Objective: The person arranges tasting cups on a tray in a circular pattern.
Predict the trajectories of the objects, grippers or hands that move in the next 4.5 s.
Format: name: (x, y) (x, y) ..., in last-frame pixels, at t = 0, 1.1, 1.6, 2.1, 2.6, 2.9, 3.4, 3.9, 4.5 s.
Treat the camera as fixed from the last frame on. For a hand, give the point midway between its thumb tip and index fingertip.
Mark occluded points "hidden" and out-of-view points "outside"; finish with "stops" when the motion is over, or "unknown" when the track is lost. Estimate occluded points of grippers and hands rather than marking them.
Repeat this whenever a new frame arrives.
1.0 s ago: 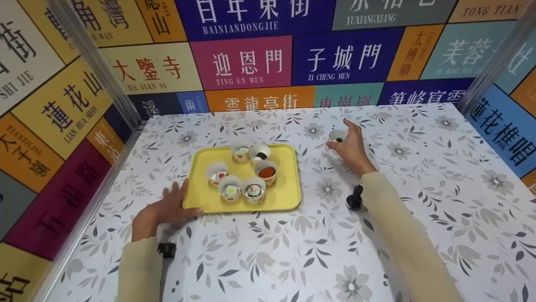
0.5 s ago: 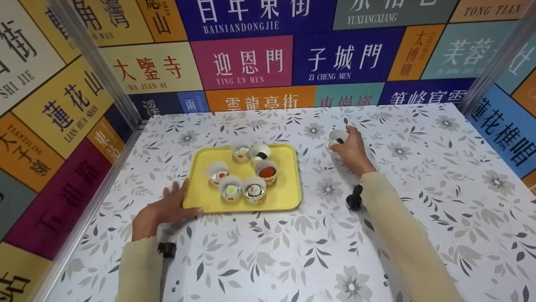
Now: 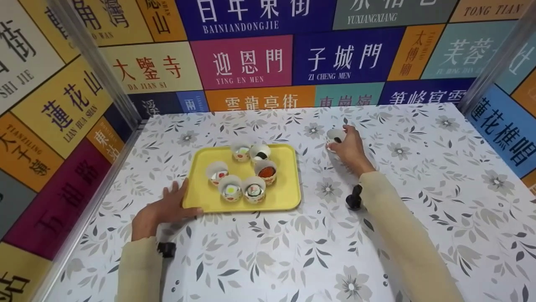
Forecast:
small white paper tasting cup with dark contents: (335, 138) (300, 127) (273, 124) (237, 130) (219, 139) (215, 143) (216, 147) (219, 152) (220, 156)
right hand: (342, 131) (304, 121) (276, 117) (240, 123) (223, 133) (219, 138) (221, 143) (225, 147) (226, 150)

